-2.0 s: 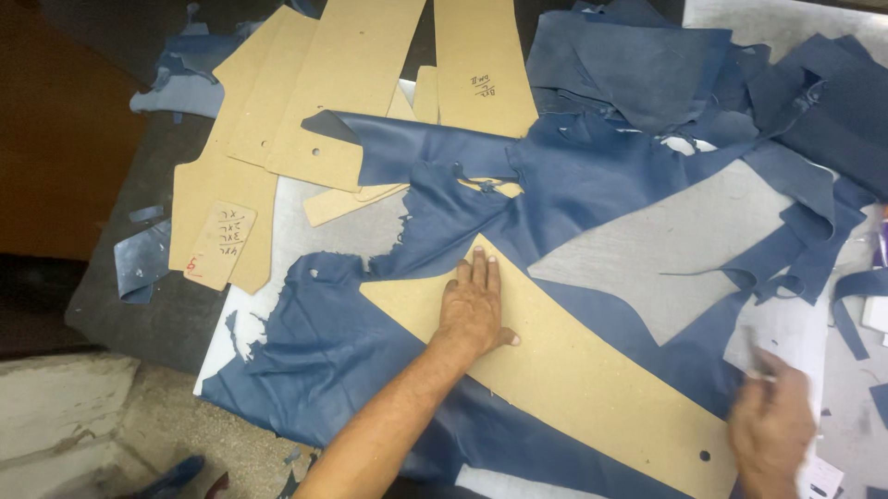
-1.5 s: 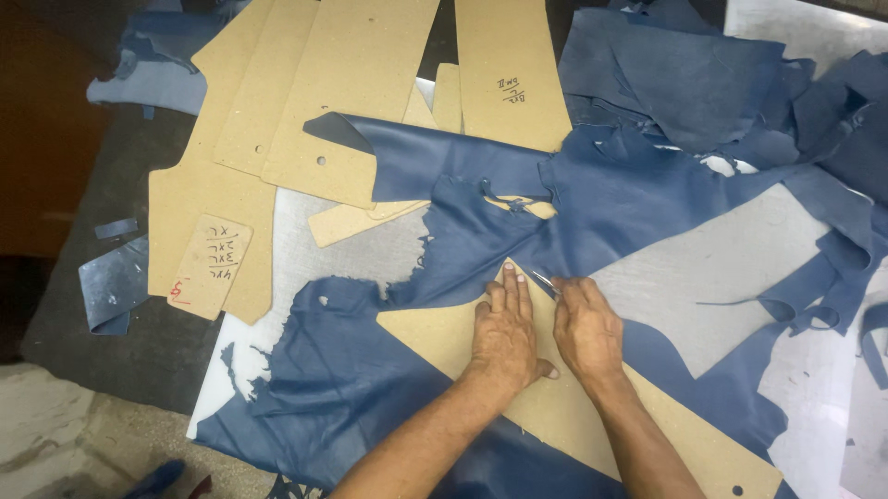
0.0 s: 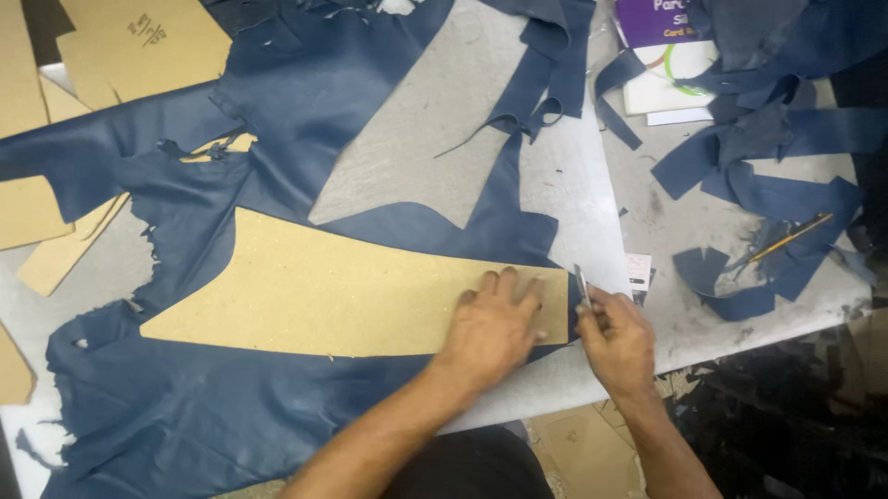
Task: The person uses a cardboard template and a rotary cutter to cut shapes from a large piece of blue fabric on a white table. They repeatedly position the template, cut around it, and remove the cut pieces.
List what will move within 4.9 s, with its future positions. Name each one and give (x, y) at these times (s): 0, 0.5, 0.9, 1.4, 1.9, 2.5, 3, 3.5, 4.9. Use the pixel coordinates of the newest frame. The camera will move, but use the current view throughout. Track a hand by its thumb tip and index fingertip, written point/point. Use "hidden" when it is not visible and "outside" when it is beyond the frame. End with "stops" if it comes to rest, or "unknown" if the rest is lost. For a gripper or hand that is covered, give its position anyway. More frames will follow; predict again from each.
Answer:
metal cutting knife: (583, 288) (575, 383) (614, 399) (226, 365) (204, 352) (228, 338) (383, 351) (450, 350) (184, 310)
left hand: (519, 324)/(517, 274) (540, 327)/(548, 272) (504, 336)/(518, 311) (238, 299)/(243, 286) (263, 289)/(293, 284) (242, 292)/(286, 281) (281, 313)/(297, 304) (346, 316)/(394, 277) (293, 328)/(219, 313)
right hand: (584, 308)/(589, 287) (574, 382)/(577, 364) (628, 395)/(617, 373) (233, 380)/(234, 357) (199, 356)/(203, 334) (258, 371)/(231, 333) (418, 368)/(394, 348) (493, 373)/(461, 346) (209, 307)/(185, 300)

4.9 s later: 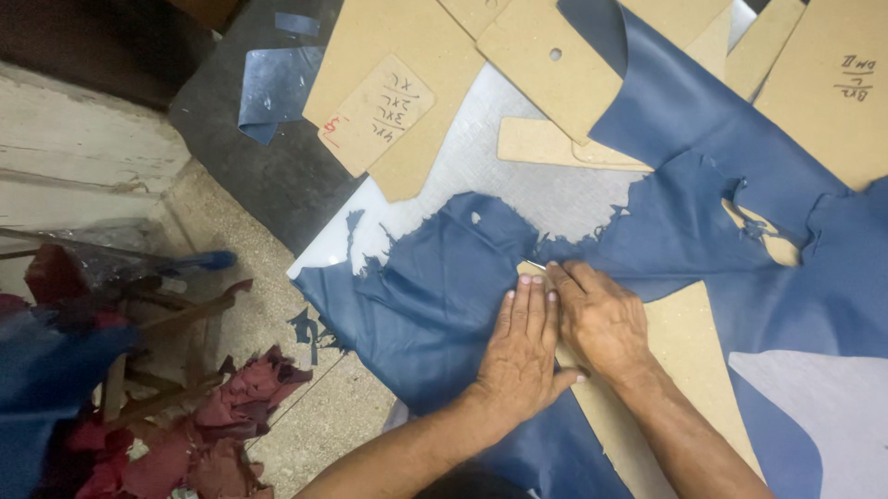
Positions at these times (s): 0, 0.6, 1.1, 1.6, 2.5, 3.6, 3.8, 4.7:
long curved cardboard template: (673, 388) (673, 388) (673, 388) (713, 466) outside hidden hidden hidden
metal cutting knife: (541, 268) (583, 291) (710, 282) (746, 477) hidden (704, 270) (707, 273) outside
large ragged blue leather sheet: (430, 319) (430, 319) (430, 319) (430, 319) (452, 310) (468, 314) (462, 306) (461, 404)
blue leather panel with dark backing: (680, 104) (680, 104) (680, 104) (680, 104) (680, 104) (680, 104) (680, 104) outside
tapered blue leather panel: hidden hidden hidden hidden (623, 389) (672, 482) (622, 426) (589, 358)
left hand: (582, 373)/(548, 291) (580, 380)/(540, 291) (588, 383)/(593, 305) (574, 361)/(588, 291) (578, 268)/(569, 233) (595, 370)/(582, 354) (557, 342)/(545, 327) outside
right hand: (561, 292)/(553, 265) (616, 332)/(603, 289) (764, 295)/(713, 264) (734, 480)/(774, 458) outside (681, 285)/(700, 277) (683, 285)/(707, 274) outside

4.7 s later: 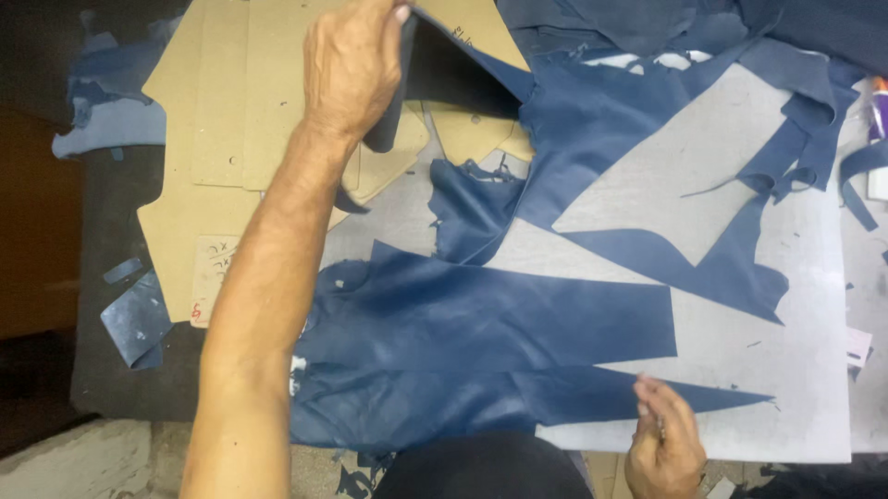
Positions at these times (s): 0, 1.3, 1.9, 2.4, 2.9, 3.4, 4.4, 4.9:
metal cutting knife: (656, 420) (575, 440) (630, 392) (656, 308) (633, 314) (778, 325) (764, 282) (744, 308)
blue leather panel with dark backing: (441, 67) (460, 434) (490, 367) (501, 325) (493, 317) (681, 317) (690, 265) outside
tapered blue leather panel: (506, 312) (506, 312) (506, 312) hidden hidden hidden (677, 279) hidden
blue leather offcut with thin curled tail: (733, 270) (733, 270) (733, 270) (733, 270) (733, 270) (733, 270) (709, 280) (700, 283)
left hand: (402, 31)/(402, 24) (333, 395)/(326, 391) (447, 402)/(438, 367) (472, 365)/(453, 322) (462, 359)/(446, 320) (524, 359)/(522, 341) (718, 234)/(736, 223) outside
right hand: (641, 409)/(638, 392) (576, 443)/(565, 439) (642, 395)/(639, 359) (651, 314)/(664, 299) (638, 328)/(653, 325) (753, 346)/(780, 320) (729, 271)/(752, 254) (736, 288)/(756, 282)

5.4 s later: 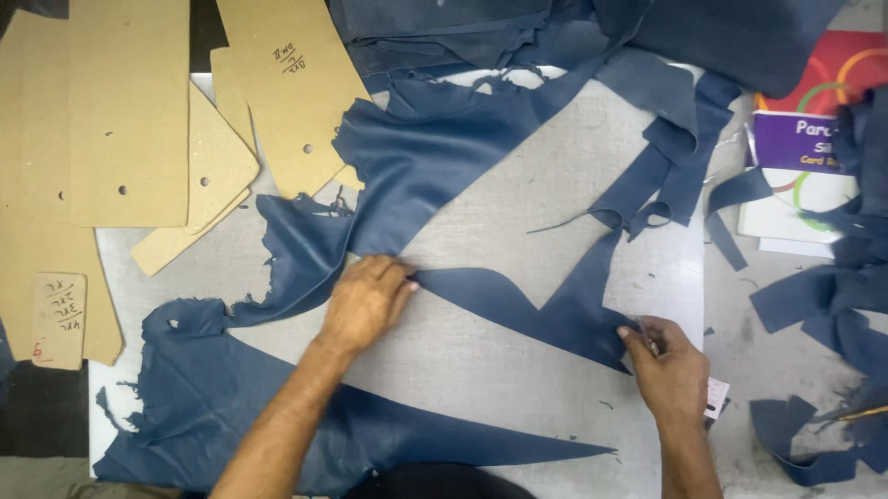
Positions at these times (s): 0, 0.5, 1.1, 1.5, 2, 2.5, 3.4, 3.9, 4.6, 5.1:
metal cutting knife: (647, 340) (626, 341) (634, 368) (584, 373) (526, 380) (483, 465) (451, 333) (521, 349) (580, 414) (460, 384)
small rectangular cardboard template: (185, 236) (185, 236) (185, 236) (185, 236) (207, 240) (493, 378) (499, 365) (499, 369) (501, 371) (520, 370)
blue leather offcut with thin curled tail: (586, 319) (570, 344) (568, 365) (572, 361) (578, 357) stops
left hand: (411, 281)/(403, 267) (419, 306)/(408, 303) (412, 354)/(412, 350) (332, 299)/(331, 290) (207, 280)/(188, 263) (433, 364)/(441, 342) (514, 444)/(498, 371) (508, 444)/(500, 379) (510, 410)/(556, 371) (550, 369)/(525, 352)
right hand: (622, 332)/(645, 327) (608, 348)/(617, 361) (602, 358)/(627, 347) (501, 329)/(512, 318) (520, 366)/(524, 357) (481, 443)/(486, 438) (477, 358)/(462, 331) (559, 374)/(536, 346) (573, 428)/(580, 408) (457, 395)/(465, 375)

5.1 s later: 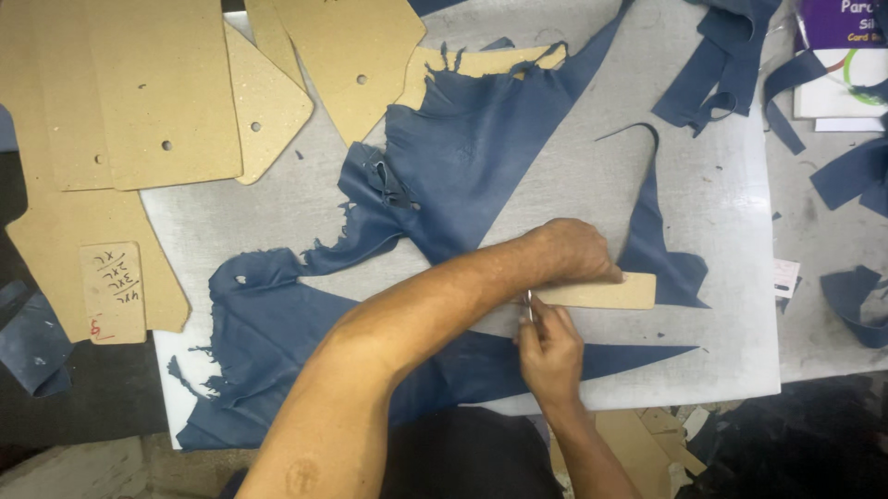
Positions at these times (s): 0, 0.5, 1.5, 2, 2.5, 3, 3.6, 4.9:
metal cutting knife: (531, 309) (530, 339) (505, 230) (491, 173) (732, 93) (580, 39) (577, 229) hidden
large ragged blue leather sheet: (264, 360) (264, 360) (264, 360) (344, 355) (308, 361) (318, 355) (357, 379) (445, 315)
small rectangular cardboard template: (586, 291) (587, 288) (486, 145) (492, 141) (712, 119) (780, 125) stops
blue leather offcut with thin curled tail: (662, 266) (662, 266) (584, 273) hidden hidden hidden hidden hidden
left hand: (616, 285)/(584, 276) (598, 284)/(607, 276) (540, 267)/(539, 249) (285, 434)/(286, 438) (438, 277)/(414, 265) (436, 243)/(426, 266) outside (359, 239)/(346, 234)
right hand: (531, 320)/(534, 301) (532, 352)/(529, 330) (876, 247)/outside (510, 178)/(490, 148) (701, 118)/(727, 109) (569, 63)/(591, 62) (559, 237)/(557, 208) (763, 122)/(783, 99)

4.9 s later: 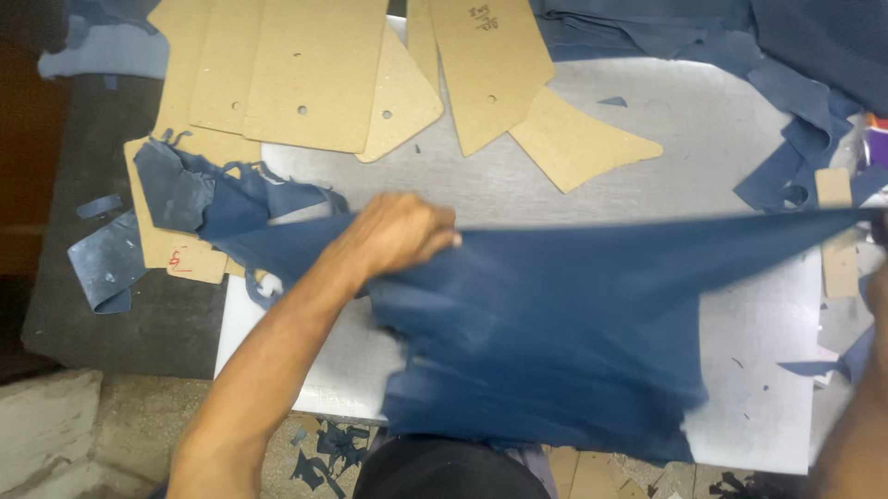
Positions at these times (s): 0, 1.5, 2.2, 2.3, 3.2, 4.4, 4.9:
metal cutting knife: hidden (765, 374) (808, 329) stops
large ragged blue leather sheet: (541, 326) (520, 337) (520, 329) (515, 333) (533, 337) stops
left hand: (454, 240)/(440, 234) (416, 343)/(399, 348) (379, 242)/(366, 253) (363, 241)/(350, 254) (493, 315)/(459, 277) (488, 298)/(454, 254) (582, 193)/(565, 143)
right hand: (832, 226)/(853, 211) (756, 382)/(779, 380) (689, 206)/(732, 195) (693, 205)/(737, 195) (730, 206)/(722, 204) (676, 393)/(691, 392) (691, 478)/(698, 478)

